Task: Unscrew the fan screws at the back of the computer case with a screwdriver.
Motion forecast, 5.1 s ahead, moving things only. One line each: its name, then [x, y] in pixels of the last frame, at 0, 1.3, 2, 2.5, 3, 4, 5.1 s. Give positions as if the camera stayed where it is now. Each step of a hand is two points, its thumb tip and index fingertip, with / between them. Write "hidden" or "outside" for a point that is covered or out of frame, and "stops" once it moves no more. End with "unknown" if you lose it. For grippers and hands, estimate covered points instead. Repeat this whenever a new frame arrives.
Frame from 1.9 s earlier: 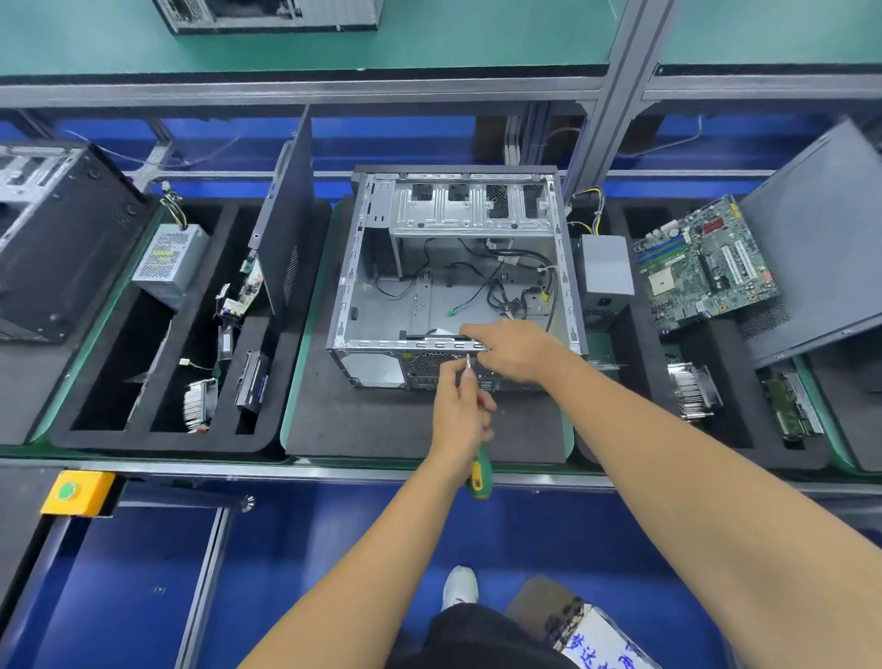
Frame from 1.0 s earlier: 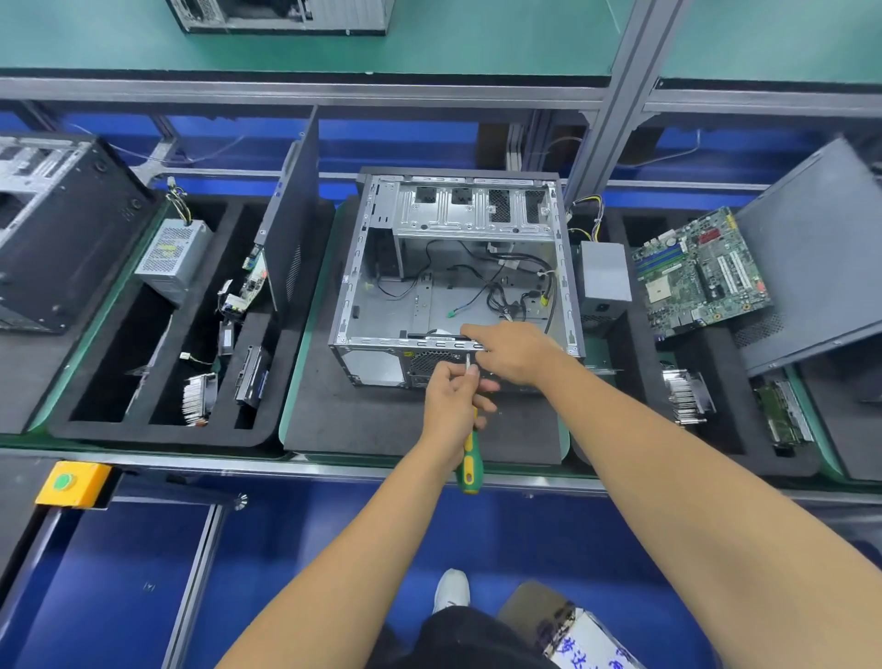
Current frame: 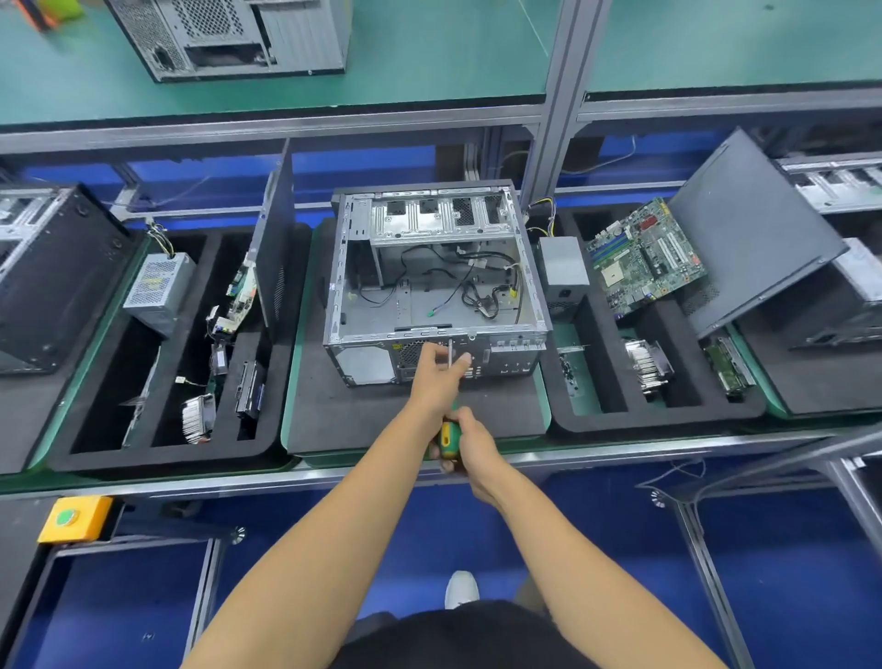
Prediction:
green and yellow screwdriver: [449, 411] [456, 403] [457, 400] [451, 397] [447, 401] [446, 400] [462, 395]
left hand: [466, 355]/[454, 359] [472, 394]/[460, 388] [473, 405]/[454, 378] [470, 399]/[458, 389] [445, 391]/[449, 386] [443, 384]/[446, 382] [452, 343]/[451, 347]
right hand: [453, 414]/[434, 434] [458, 427]/[447, 433] [449, 424]/[449, 425] [448, 418]/[431, 415] [446, 424]/[428, 423] [452, 418]/[426, 430] [462, 412]/[466, 421]

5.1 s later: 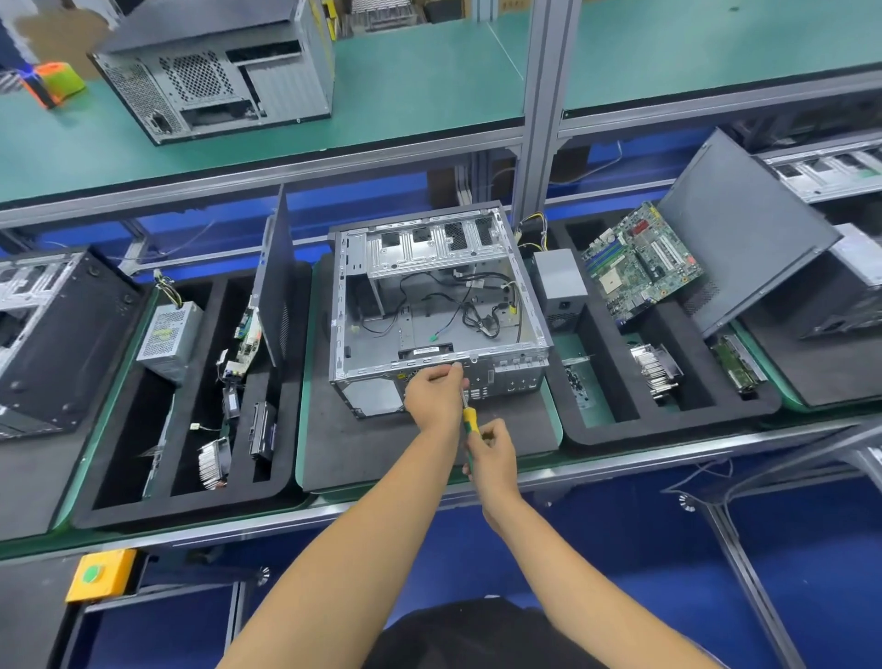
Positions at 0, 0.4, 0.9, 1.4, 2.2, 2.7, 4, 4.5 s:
green and yellow screwdriver: [470, 419] [477, 421] [473, 425] [478, 427] [596, 420] [610, 405] [447, 434] [440, 431]
left hand: [456, 368]/[455, 372] [457, 368]/[453, 369] [458, 364]/[452, 369] [450, 373]/[443, 377] [525, 418]/[523, 423] [583, 381]/[578, 379] [458, 428]/[452, 438] [447, 424]/[447, 431]
right hand: [472, 436]/[476, 445] [475, 430]/[479, 446] [477, 437]/[476, 450] [488, 449]/[486, 452] [601, 441]/[596, 442] [616, 418]/[615, 426] [458, 364]/[444, 327] [461, 369]/[444, 341]

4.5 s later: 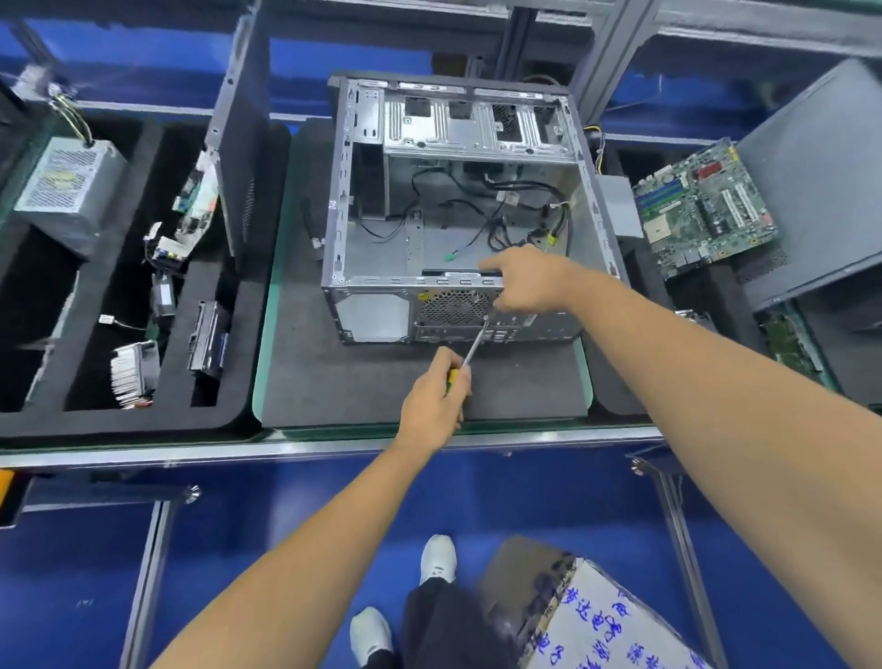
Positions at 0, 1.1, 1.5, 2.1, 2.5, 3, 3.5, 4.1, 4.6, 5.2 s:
green and yellow screwdriver: [455, 375] [451, 377] [451, 376] [483, 397] stops
left hand: [466, 368]/[462, 377] [461, 369]/[457, 380] [459, 368]/[456, 381] [501, 377]/[475, 389] [474, 371]/[494, 391] [483, 373]/[496, 392] [484, 374]/[487, 394] [490, 373]/[496, 392] [510, 383]/[481, 387] [470, 376]/[502, 389]
right hand: [496, 300]/[475, 261] [507, 301]/[475, 292] [508, 302]/[473, 289] [508, 303]/[478, 287] [507, 304]/[483, 294] [510, 309]/[498, 294] stops

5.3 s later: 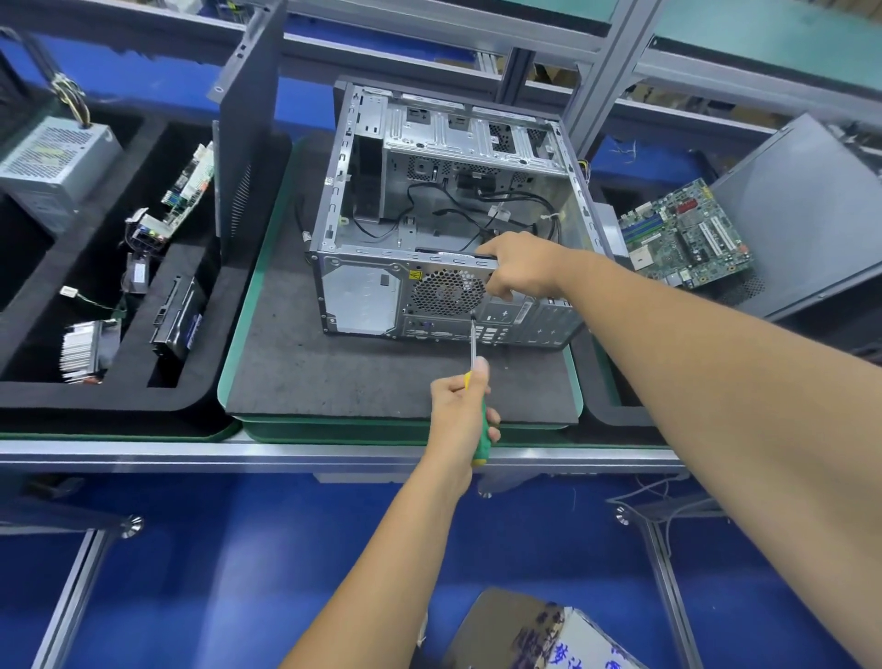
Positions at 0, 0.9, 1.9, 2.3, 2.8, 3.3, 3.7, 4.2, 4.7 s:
green and yellow screwdriver: [477, 392] [480, 394] [480, 393] [467, 390] [460, 387] [469, 397] [411, 387] [343, 376] [359, 324]
left hand: [481, 359]/[476, 385] [476, 371]/[485, 392] [481, 368]/[486, 384] [479, 371]/[457, 379] [474, 363]/[464, 368] [476, 319]/[475, 332] [466, 332]/[464, 344] [424, 360]/[427, 340] [362, 315]/[369, 320]
right hand: [504, 296]/[485, 289] [504, 297]/[481, 288] [503, 296]/[471, 270] [504, 298]/[484, 288] [502, 296]/[488, 284] [504, 298]/[488, 292] [502, 298]/[487, 291] [502, 295]/[499, 287] [500, 294]/[475, 274]

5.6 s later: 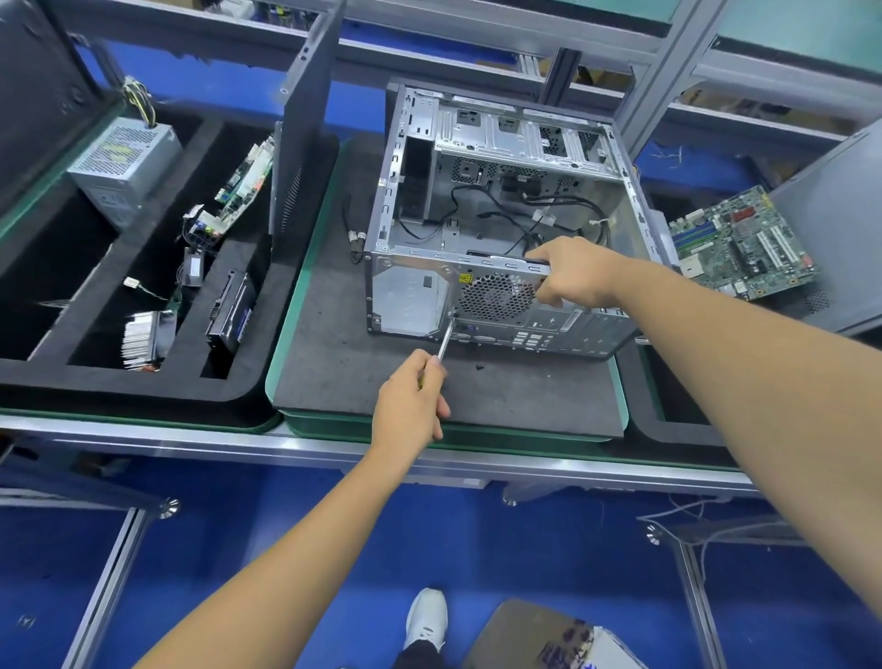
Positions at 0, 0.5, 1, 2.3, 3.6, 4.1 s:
green and yellow screwdriver: [433, 370] [436, 371] [444, 389] [448, 388] [453, 386] [442, 385]
left hand: [435, 362]/[441, 384] [434, 358]/[448, 379] [473, 361]/[438, 372] [448, 347]/[471, 376] [466, 353]/[452, 388] [466, 362]/[435, 383]
right hand: [553, 301]/[538, 298] [552, 303]/[549, 294] [553, 301]/[547, 294] [553, 303]/[534, 292] [552, 302]/[524, 260] [552, 300]/[524, 265]

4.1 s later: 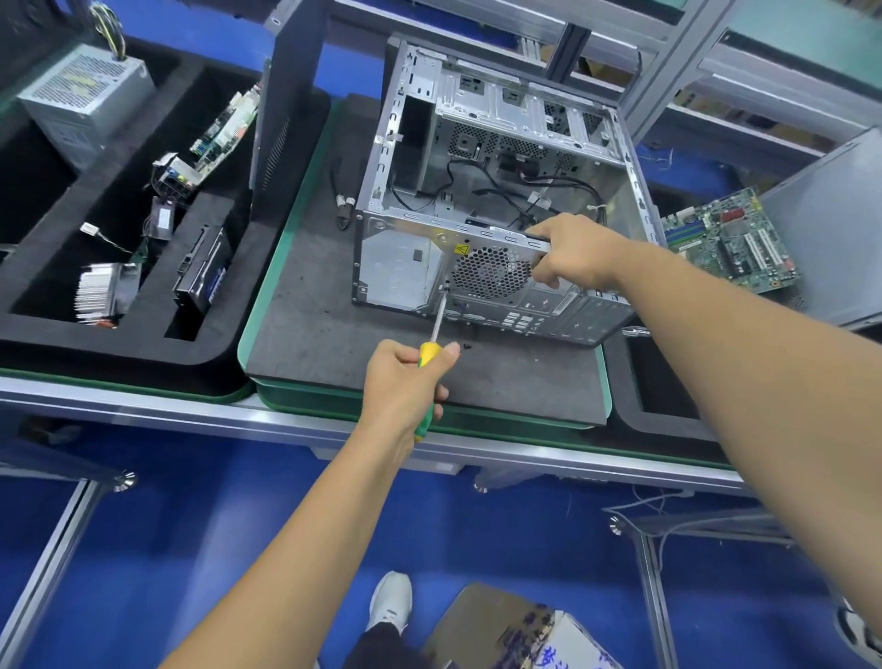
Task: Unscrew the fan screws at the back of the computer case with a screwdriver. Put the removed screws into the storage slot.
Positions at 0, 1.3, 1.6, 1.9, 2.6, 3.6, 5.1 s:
green and yellow screwdriver: [429, 361] [436, 363] [441, 362] [443, 364] [421, 368] [391, 353] [376, 314]
left hand: [455, 339]/[421, 360] [448, 333]/[444, 362] [465, 327]/[458, 342] [450, 337]/[449, 346] [430, 349]/[434, 360] [386, 350]/[406, 303] [469, 346]/[467, 345]
right hand: [547, 282]/[520, 244] [548, 281]/[520, 256] [546, 281]/[527, 272] [547, 281]/[517, 263] [544, 281]/[523, 250] [544, 281]/[532, 271] [521, 261]/[516, 260]

